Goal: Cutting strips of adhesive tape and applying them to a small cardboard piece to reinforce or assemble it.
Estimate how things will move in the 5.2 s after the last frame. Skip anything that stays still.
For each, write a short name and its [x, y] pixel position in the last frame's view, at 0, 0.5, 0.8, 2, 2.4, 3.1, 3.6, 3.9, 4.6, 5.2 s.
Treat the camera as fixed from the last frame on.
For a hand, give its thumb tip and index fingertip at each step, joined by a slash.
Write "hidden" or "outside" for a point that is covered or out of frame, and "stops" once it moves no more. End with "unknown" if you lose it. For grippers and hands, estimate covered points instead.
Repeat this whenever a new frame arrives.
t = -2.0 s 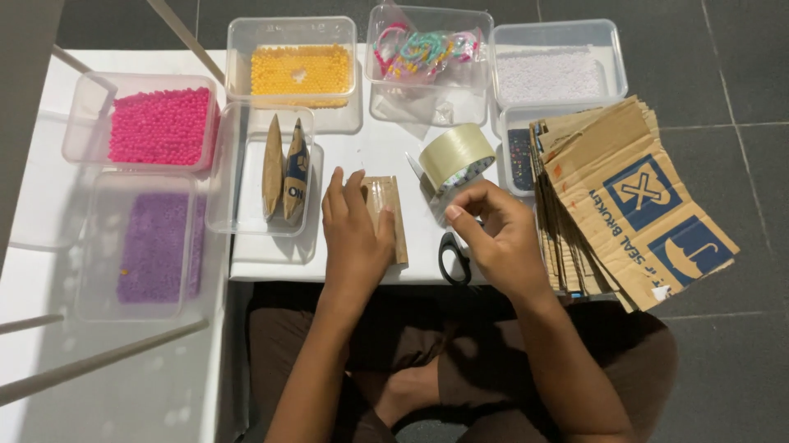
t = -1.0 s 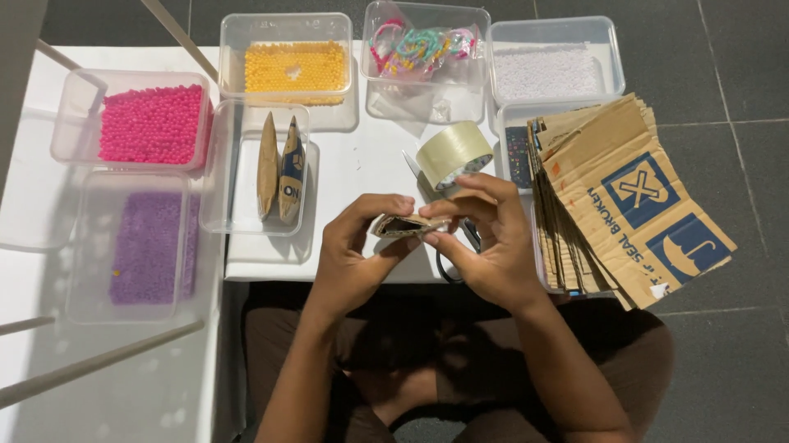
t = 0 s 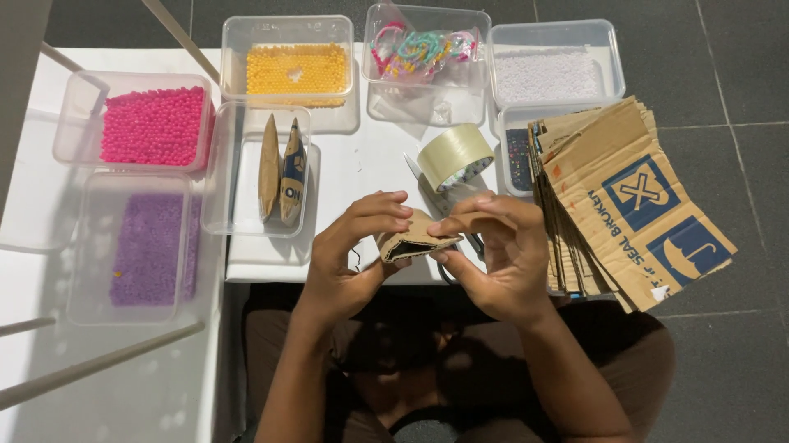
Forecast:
small folded cardboard piece: [415, 240] [413, 250] [419, 252] [433, 249] [430, 260] [429, 256] [424, 255] [427, 251] [430, 259] [431, 262]
strip of clear tape: [469, 197] [466, 195] [470, 195] [482, 195] [475, 204] [480, 195] [468, 190] [463, 205] [452, 215] [451, 221]
left hand: [420, 255]/[409, 225] [420, 258]/[410, 235] [420, 258]/[421, 238] [417, 244]/[431, 226] [417, 251]/[425, 242] [438, 257]/[433, 230] [426, 249]/[430, 231] [427, 245]/[431, 225] [436, 255]/[441, 236] [437, 256]/[443, 237]
right hand: [430, 252]/[476, 197] [424, 261]/[472, 190] [425, 254]/[478, 188] [447, 244]/[508, 185] [434, 260]/[498, 201] [446, 242]/[506, 188] [453, 245]/[495, 173] [465, 243]/[469, 233] [450, 233]/[453, 239] [437, 237]/[451, 238]

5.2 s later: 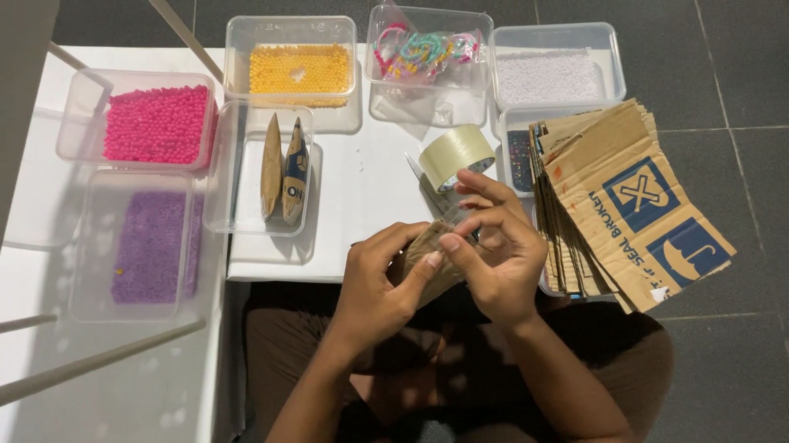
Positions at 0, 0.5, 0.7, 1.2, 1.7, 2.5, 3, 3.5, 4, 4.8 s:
strip of clear tape: [452, 220] [448, 225] [448, 224] [448, 223] [446, 236] [437, 243] [443, 246] [440, 245] [438, 250] [431, 251]
left hand: [439, 255]/[444, 236] [436, 257]/[444, 234] [435, 261]/[442, 237] [430, 246]/[435, 237] [439, 256]/[433, 245] [429, 247]/[429, 245] [435, 247]/[435, 250] [437, 253]/[437, 253] [433, 251]/[437, 251] [434, 260]/[397, 227]
right hand: [439, 237]/[453, 238] [424, 233]/[452, 238] [422, 232]/[450, 239] [420, 235]/[463, 225] [426, 240]/[442, 227] [439, 233]/[444, 231] [445, 226]/[448, 229] [444, 231]/[448, 238] [438, 237]/[450, 243] [427, 242]/[435, 246]

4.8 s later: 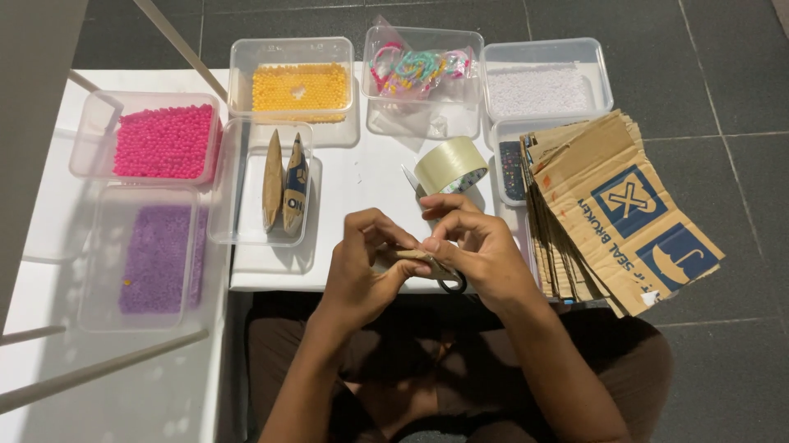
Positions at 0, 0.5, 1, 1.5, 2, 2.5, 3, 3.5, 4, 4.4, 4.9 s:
small folded cardboard piece: [417, 257] [420, 271] [422, 269] [421, 264] [392, 243] [411, 234] [401, 240] [376, 221] [385, 232] stops
roll of clear tape: [450, 171] [450, 171] [450, 171] [450, 171] [450, 171] [450, 171] [450, 171] [446, 175] [441, 191] stops
left hand: [428, 262]/[393, 230] [431, 269]/[443, 259] [422, 260]/[428, 253] [421, 260]/[421, 245] [379, 231]/[390, 221] [404, 239]/[411, 214] [395, 225]/[402, 223] [370, 200]/[332, 162] [368, 192]/[361, 181] [411, 207]/[398, 180] [408, 205]/[399, 195]
right hand: [421, 245]/[430, 249] [425, 257]/[426, 246] [417, 245]/[417, 232] [414, 243]/[419, 233] [389, 270]/[399, 233] [420, 244]/[419, 221] [411, 252]/[420, 226] [465, 204]/[459, 177] [448, 210]/[477, 207] [451, 218]/[482, 222] [446, 213]/[472, 232]

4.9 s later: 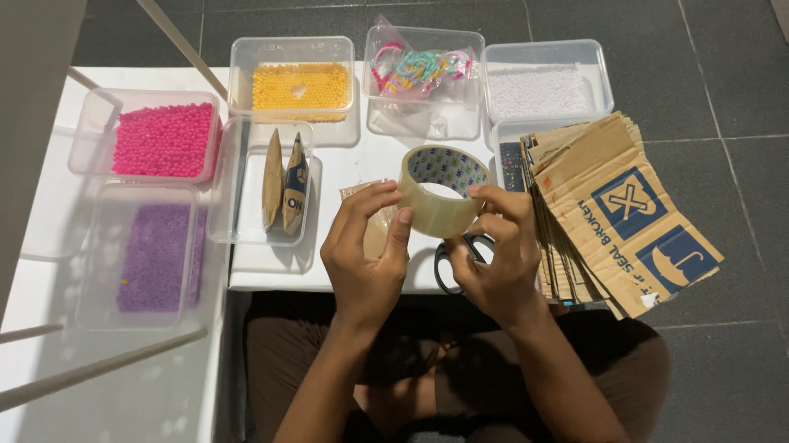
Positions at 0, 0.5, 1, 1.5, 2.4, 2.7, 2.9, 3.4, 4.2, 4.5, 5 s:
roll of clear tape: [443, 190] [429, 189] [447, 190] [451, 183] [456, 191] [446, 190] [428, 174] [406, 154] [389, 125] [408, 138] [429, 145]
black-handled scissors: [446, 244] [446, 244] [446, 244] [446, 244] [446, 244] [446, 244] [446, 244] [443, 225] [446, 244] [428, 272] [429, 263]
left hand: [409, 205]/[400, 195] [382, 192]/[383, 198] [393, 198]/[397, 209] [397, 210]/[400, 221] [389, 206]/[394, 217] [381, 200]/[386, 209] [361, 195]/[367, 203] [342, 179]/[350, 183] [322, 160]/[334, 162] [334, 165]/[345, 166] [350, 172]/[363, 173]
right hand: [447, 214]/[473, 232] [429, 238]/[476, 176] [435, 241]/[483, 154] [439, 228]/[484, 149] [442, 224]/[489, 151] [456, 206]/[484, 156] [458, 204]/[498, 160] [455, 263]/[449, 209] [438, 301]/[422, 238] [439, 333]/[418, 282] [431, 321]/[417, 276]

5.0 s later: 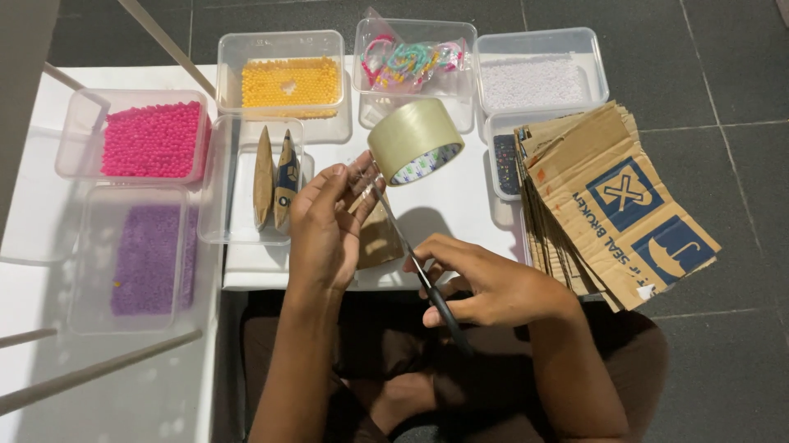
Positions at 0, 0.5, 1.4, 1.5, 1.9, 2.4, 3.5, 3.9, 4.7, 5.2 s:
roll of clear tape: [415, 141] [442, 159] [443, 168] [441, 169] [442, 171] [443, 170] [416, 173] stops
black-handled scissors: [415, 263] [416, 243] [417, 237] [415, 235] [416, 235] [416, 231] [416, 234] [432, 232] [434, 248] [434, 248]
strip of clear tape: hidden hidden hidden hidden hidden [393, 188] [365, 188] [363, 199] [396, 228] [404, 225]
left hand: [338, 170]/[351, 171] [367, 178]/[376, 182] [377, 179]/[387, 182] [375, 179]/[383, 182] [378, 179]/[388, 183] [378, 176]/[389, 181] [352, 183]/[359, 193] [351, 200]/[363, 208] [386, 225]/[399, 234] [385, 222]/[392, 220]
right hand: [422, 320]/[409, 274] [419, 299]/[406, 258] [418, 276]/[408, 250] [417, 273]/[408, 252] [419, 267]/[412, 255] [419, 262]/[409, 256] [410, 265]/[424, 239] [435, 259]/[450, 232] [408, 238]/[408, 234] [413, 228]/[415, 231]

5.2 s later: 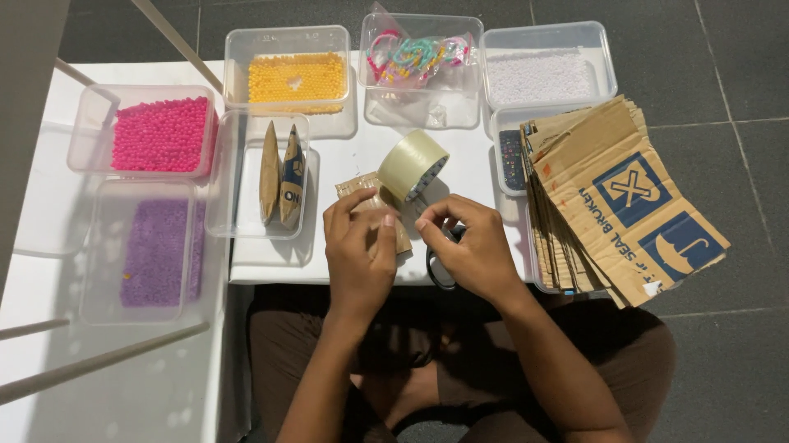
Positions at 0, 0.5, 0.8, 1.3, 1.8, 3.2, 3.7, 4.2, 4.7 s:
small folded cardboard piece: [374, 214] [376, 219] [367, 226] [401, 240] [411, 237] [425, 258] stops
strip of clear tape: [409, 221] [432, 205] [430, 201] [438, 220] [437, 218] [431, 226] stops
left hand: [390, 218]/[397, 217] [391, 232]/[335, 182] [375, 250]/[346, 201] [398, 258]/[384, 232] [413, 242]/[402, 219] [422, 252]/[419, 205] [425, 254]/[420, 205] [427, 255]/[422, 203] [417, 240]/[422, 204]
right hand: [418, 225]/[421, 228] [434, 211]/[436, 207] [431, 219]/[430, 214] [425, 242]/[460, 178] [428, 246]/[474, 183] [444, 262]/[441, 238] [444, 264]/[442, 239] [440, 266]/[438, 242] [435, 263]/[432, 245]

